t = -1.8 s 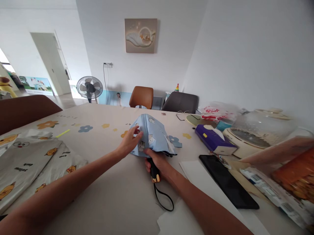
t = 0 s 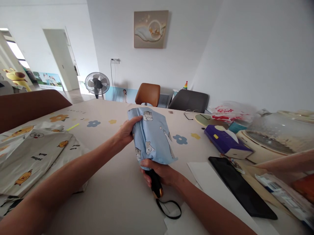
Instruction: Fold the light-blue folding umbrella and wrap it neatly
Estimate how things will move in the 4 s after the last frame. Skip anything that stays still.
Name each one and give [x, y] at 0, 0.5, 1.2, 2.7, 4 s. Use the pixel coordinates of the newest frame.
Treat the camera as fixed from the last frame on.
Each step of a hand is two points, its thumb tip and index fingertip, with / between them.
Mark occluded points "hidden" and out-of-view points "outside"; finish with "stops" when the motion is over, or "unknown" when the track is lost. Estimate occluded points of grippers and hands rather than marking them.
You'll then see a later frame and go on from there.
light-blue folding umbrella: [150, 143] [149, 143] [147, 143] [157, 141] [154, 140]
left hand: [142, 116]/[143, 117] [141, 115]/[144, 118] [136, 114]/[138, 117] [154, 141]/[159, 135] [133, 127]/[140, 128]
right hand: [142, 162]/[144, 172] [143, 161]/[136, 152] [140, 161]/[142, 163] [141, 152]/[145, 155] [153, 145]/[152, 149]

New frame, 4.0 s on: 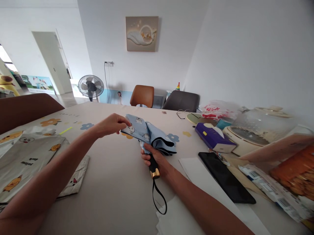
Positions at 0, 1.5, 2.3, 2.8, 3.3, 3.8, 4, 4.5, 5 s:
light-blue folding umbrella: [146, 138] [146, 141] [140, 142] [137, 143] [138, 142] [140, 141] stops
left hand: [125, 127]/[132, 128] [126, 128]/[127, 123] [127, 120]/[126, 119] [125, 120]/[123, 123] [123, 118]/[121, 125] [120, 127]/[120, 131] [120, 128]/[122, 131] [117, 132]/[118, 133] [120, 129]/[123, 127]
right hand: [145, 143]/[144, 148] [144, 146]/[147, 149] [139, 152]/[143, 155] [138, 154]/[142, 155] [139, 152]/[142, 154] [141, 149]/[145, 153] stops

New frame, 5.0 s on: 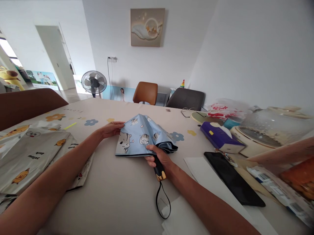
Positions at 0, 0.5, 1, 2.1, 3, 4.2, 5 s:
light-blue folding umbrella: [146, 138] [158, 135] [156, 136] [146, 138] [153, 138] [147, 143] [162, 137]
left hand: [124, 126]/[127, 124] [132, 119]/[133, 116] [151, 129]/[149, 131] [138, 115]/[138, 115] [146, 127]/[146, 129] unknown
right hand: [147, 146]/[150, 149] [152, 141]/[153, 146] [141, 150]/[144, 158] [140, 157]/[134, 150] [143, 148]/[144, 152] [137, 154]/[139, 156] [147, 146]/[149, 147]

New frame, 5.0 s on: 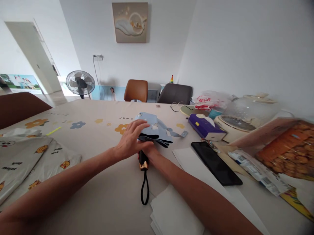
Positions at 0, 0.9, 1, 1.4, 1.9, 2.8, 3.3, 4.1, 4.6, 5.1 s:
light-blue folding umbrella: [149, 132] [146, 132] [144, 132] [143, 132] [143, 132] [144, 130] [146, 130] [140, 132] [152, 129] [145, 131]
left hand: [148, 138]/[150, 126] [113, 128]/[122, 124] [111, 137]/[123, 131] [109, 142]/[120, 138] [110, 143]/[120, 140] [111, 139]/[117, 140] [115, 141]/[117, 141] [117, 114]/[115, 120] [144, 125]/[143, 119] [135, 107]/[136, 110]
right hand: [136, 142]/[138, 144] [137, 140]/[140, 141] [137, 140]/[140, 142] [141, 135]/[142, 140] [145, 131]/[143, 139] [143, 138]/[146, 143] [143, 138]/[146, 142] [141, 141]/[144, 144] [141, 139]/[142, 144] [135, 147]/[136, 148]

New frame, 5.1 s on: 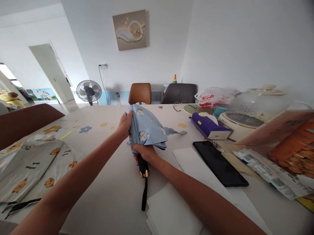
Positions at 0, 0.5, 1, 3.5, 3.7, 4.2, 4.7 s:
light-blue folding umbrella: [143, 133] [140, 130] [137, 131] [147, 135] [147, 135] [142, 135] [143, 134]
left hand: [133, 110]/[134, 113] [131, 109]/[135, 110] [126, 109]/[131, 111] [154, 126]/[156, 127] [134, 118]/[138, 116] [112, 144]/[114, 141] [112, 144]/[114, 138]
right hand: [133, 148]/[134, 149] [132, 148]/[132, 151] [131, 145]/[125, 144] [134, 146]/[138, 147] [134, 143]/[138, 145] [138, 140]/[141, 142] [139, 140]/[143, 143]

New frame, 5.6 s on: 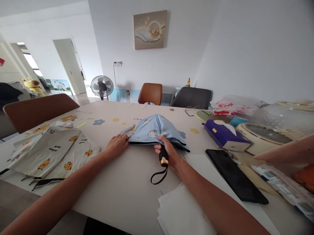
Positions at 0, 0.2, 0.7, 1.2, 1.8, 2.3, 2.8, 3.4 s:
light-blue folding umbrella: [159, 133] [162, 130] [160, 128] [154, 132] [150, 133] stops
left hand: [127, 142]/[129, 141] [126, 141]/[127, 140] [153, 126]/[152, 119] [145, 109]/[144, 110] [144, 110]/[141, 109] [143, 107]/[143, 107] [143, 109]/[142, 110] [131, 104]/[135, 110]
right hand: [157, 137]/[160, 141] [160, 135]/[164, 139] [153, 137]/[154, 141] [146, 146]/[149, 151] [146, 147]/[143, 152] [144, 146]/[140, 145] [145, 147]/[141, 149] [147, 143]/[147, 147]

